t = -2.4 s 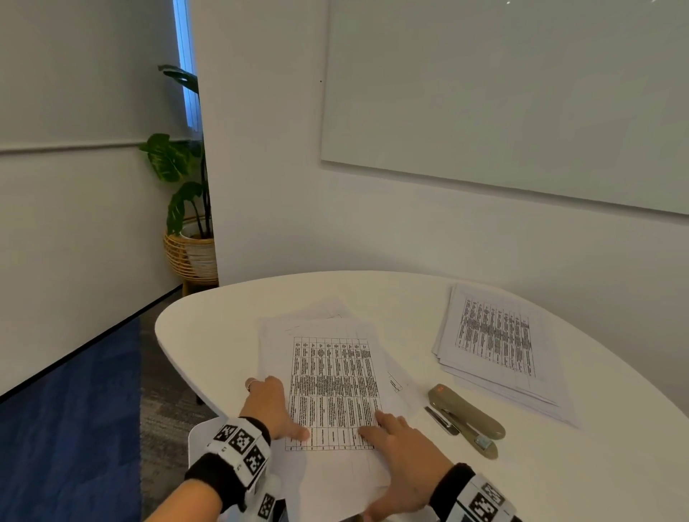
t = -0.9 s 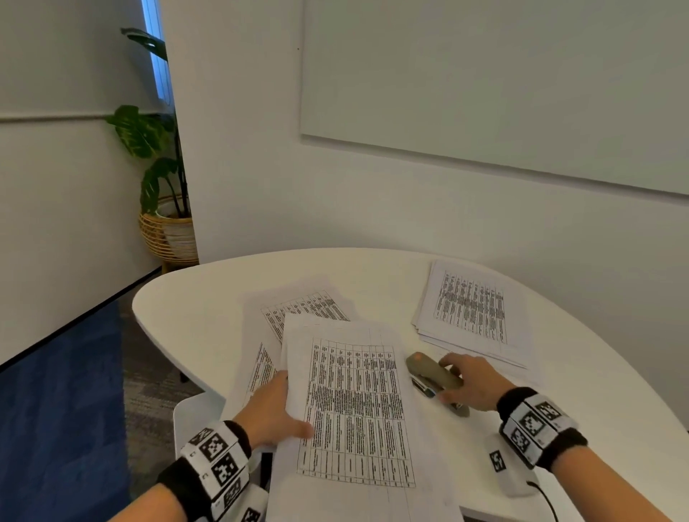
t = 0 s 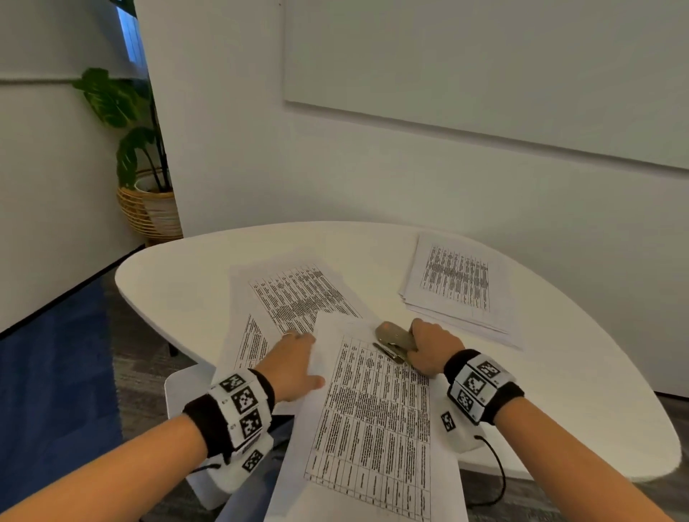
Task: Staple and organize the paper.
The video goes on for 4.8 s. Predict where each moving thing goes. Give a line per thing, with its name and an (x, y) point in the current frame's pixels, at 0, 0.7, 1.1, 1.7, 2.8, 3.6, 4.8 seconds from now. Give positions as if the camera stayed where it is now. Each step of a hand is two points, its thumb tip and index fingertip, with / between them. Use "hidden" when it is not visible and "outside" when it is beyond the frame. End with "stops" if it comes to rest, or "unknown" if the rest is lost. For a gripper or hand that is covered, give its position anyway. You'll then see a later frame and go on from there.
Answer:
grey-beige stapler: (398, 343) (386, 326) (382, 329) (371, 316) (358, 320) (344, 306) (337, 316)
left hand: (326, 379)/(315, 340) (372, 392)/(368, 343) (373, 394)/(366, 347) (372, 392)/(371, 354) (358, 381)/(336, 336) (358, 382)/(335, 348) (343, 376)/(322, 340)
right hand: (406, 350)/(413, 336) (388, 328)/(391, 317) (380, 325)/(387, 322) (376, 316)/(378, 306) (360, 324)/(362, 312) (347, 306)/(353, 300) (343, 325)/(346, 310)

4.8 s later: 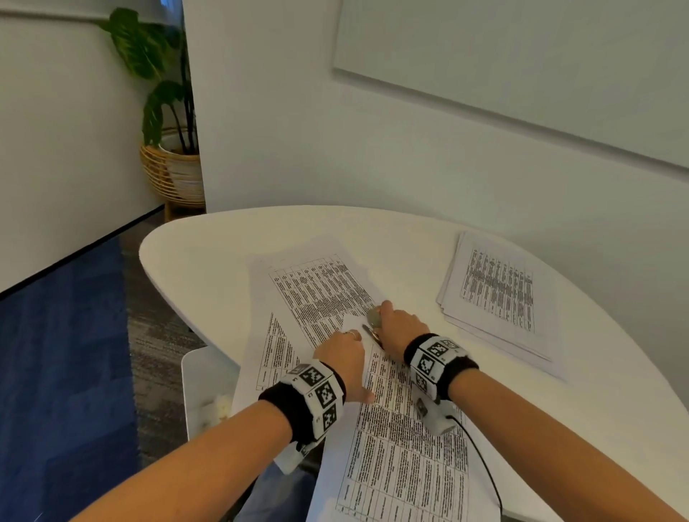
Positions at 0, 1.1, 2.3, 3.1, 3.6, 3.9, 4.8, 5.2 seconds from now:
grey-beige stapler: (375, 322) (387, 318) (468, 362) (482, 382) stops
set of printed sheets: (401, 430) (399, 415) (411, 440) stops
left hand: (378, 390)/(354, 345) (373, 385)/(353, 328) (318, 332)/(323, 331) (217, 379)/(210, 370) (335, 326)/(339, 319) (356, 320)/(356, 308) (370, 326)/(363, 312) (369, 316)/(364, 311)
right hand: (379, 332)/(383, 315) (383, 324)/(392, 304) (472, 374)/(467, 350) (502, 435)/(504, 407) (494, 435)/(509, 404) stops

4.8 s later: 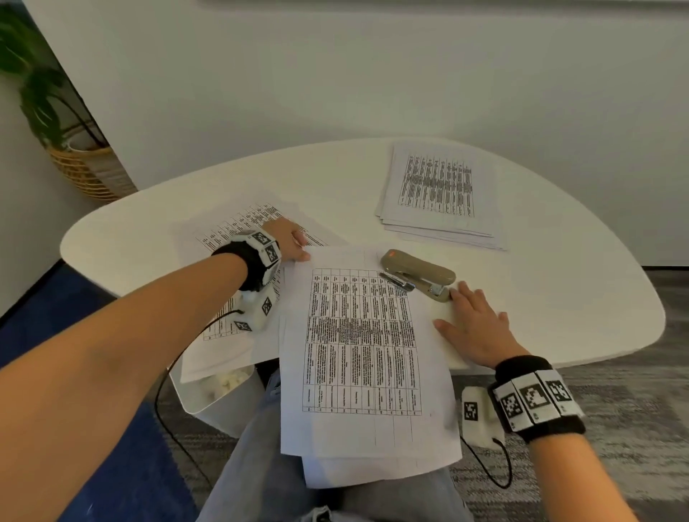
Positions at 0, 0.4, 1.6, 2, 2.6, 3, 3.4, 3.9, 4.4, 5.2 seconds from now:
grey-beige stapler: (418, 273) (418, 273) (418, 273) (418, 273) (418, 273) (418, 279) (464, 273) (473, 279) stops
set of printed sheets: (364, 344) (364, 344) (364, 344) (364, 344) (364, 344) (364, 344) (366, 343) (358, 338) (421, 208) (394, 206)
right hand: (437, 318)/(450, 287) (436, 318)/(449, 286) (437, 317)/(451, 287) (436, 319)/(450, 289) (437, 316)/(453, 290) (439, 286)/(433, 267) (471, 286)/(479, 274) (388, 340)/(415, 310) (441, 252)/(438, 233) (425, 194)/(437, 162)

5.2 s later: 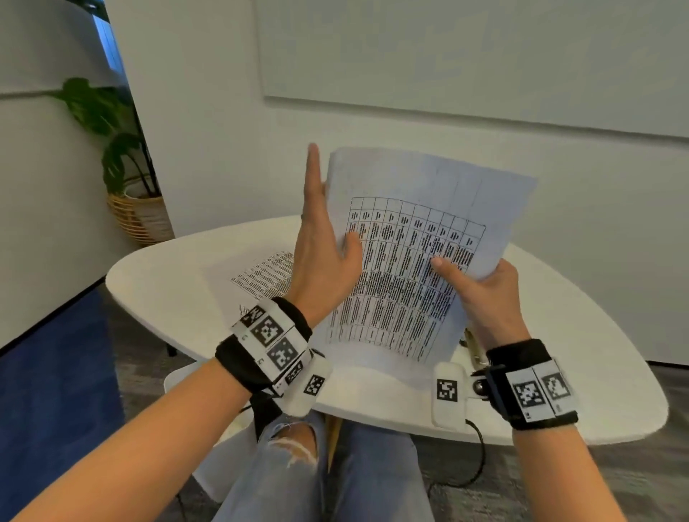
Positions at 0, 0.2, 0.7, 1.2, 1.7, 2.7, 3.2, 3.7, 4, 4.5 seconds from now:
grey-beige stapler: (474, 347) (474, 347) (474, 347) hidden hidden (478, 228) (454, 237) (441, 245) (440, 262) (420, 330)
set of printed sheets: (407, 269) (400, 270) (401, 266) (402, 262) (392, 262) (356, 386) (365, 402) (367, 412) (342, 378) (338, 212)
left hand: (352, 232)/(319, 150) (336, 217)/(337, 129) (343, 211)/(313, 167) (356, 271)/(341, 256) (342, 269)/(331, 254) (332, 354)/(329, 335) (341, 365)/(338, 332) (345, 370)/(344, 342) (321, 340)/(323, 321) (293, 212)/(297, 193)
right hand: (433, 261)/(444, 237) (453, 244)/(471, 215) (439, 253)/(451, 228) (418, 276)/(424, 268) (423, 291)/(427, 278) (461, 229)/(482, 225) (436, 223)/(429, 234) (422, 238)/(416, 249) (424, 264)/(436, 271) (405, 306)/(415, 316)

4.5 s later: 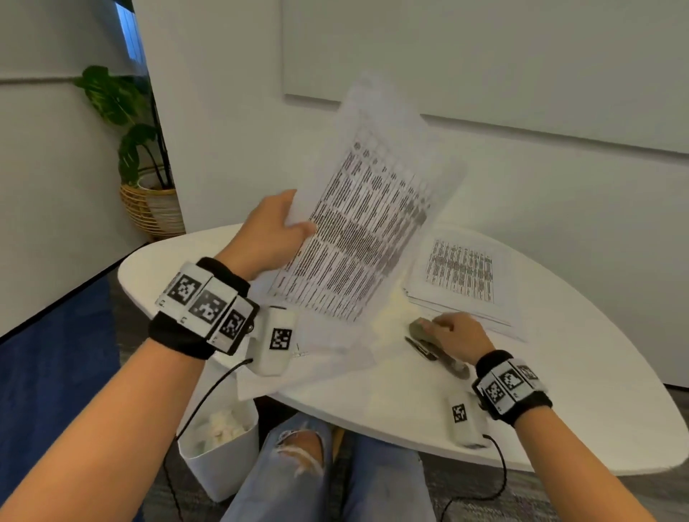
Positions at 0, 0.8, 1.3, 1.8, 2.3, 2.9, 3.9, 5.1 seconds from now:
grey-beige stapler: (436, 344) (440, 344) (440, 344) (440, 344) (440, 344) (440, 344) (442, 316) (379, 328)
set of printed sheets: (361, 221) (440, 205) (463, 272) stops
fanned set of printed sheets: (312, 361) (312, 361) (312, 361) (312, 361) (289, 296) (290, 308) (361, 379) (402, 412)
left hand: (317, 219)/(320, 200) (319, 307)/(325, 294) (289, 355)/(282, 326) (285, 355)/(255, 325) (265, 366)/(263, 338) (277, 367)/(271, 342) (341, 388)/(333, 343) (380, 419)/(368, 340)
right hand: (421, 319)/(429, 329) (484, 259)/(482, 264) (511, 309)/(509, 317) (414, 285)/(422, 282) (309, 352)/(321, 323) (322, 350)/(326, 329) (443, 311)/(447, 316) (377, 332)/(391, 320)

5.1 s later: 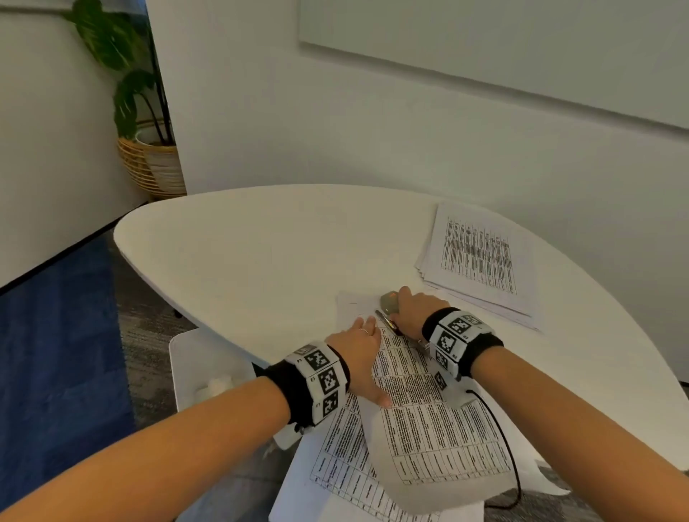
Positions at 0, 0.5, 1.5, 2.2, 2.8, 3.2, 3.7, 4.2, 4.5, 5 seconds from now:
grey-beige stapler: (392, 309) (421, 305) (394, 331) (393, 328) (377, 291) (397, 307) (375, 306) (366, 303) (362, 300) (367, 297)
fanned set of printed sheets: (420, 404) (414, 384) (397, 403) (400, 405) (403, 400) (401, 392) (400, 396) (396, 400) (394, 405) (398, 397)
left hand: (389, 404)/(379, 321) (368, 388)/(376, 311) (368, 381)/(366, 316) (367, 380)/(366, 319) (367, 378)/(367, 323) (369, 373)/(362, 317) (373, 371)/(351, 329) (374, 371)/(352, 332) (372, 372)/(350, 328) (368, 372)/(351, 324)
right hand: (390, 313)/(405, 301) (407, 302)/(423, 297) (384, 316)/(393, 315) (386, 313)/(394, 305) (379, 294)/(384, 280) (387, 296)/(393, 281) (379, 311)/(376, 288) (370, 302)/(373, 289) (366, 299)/(372, 289) (366, 297)/(370, 283)

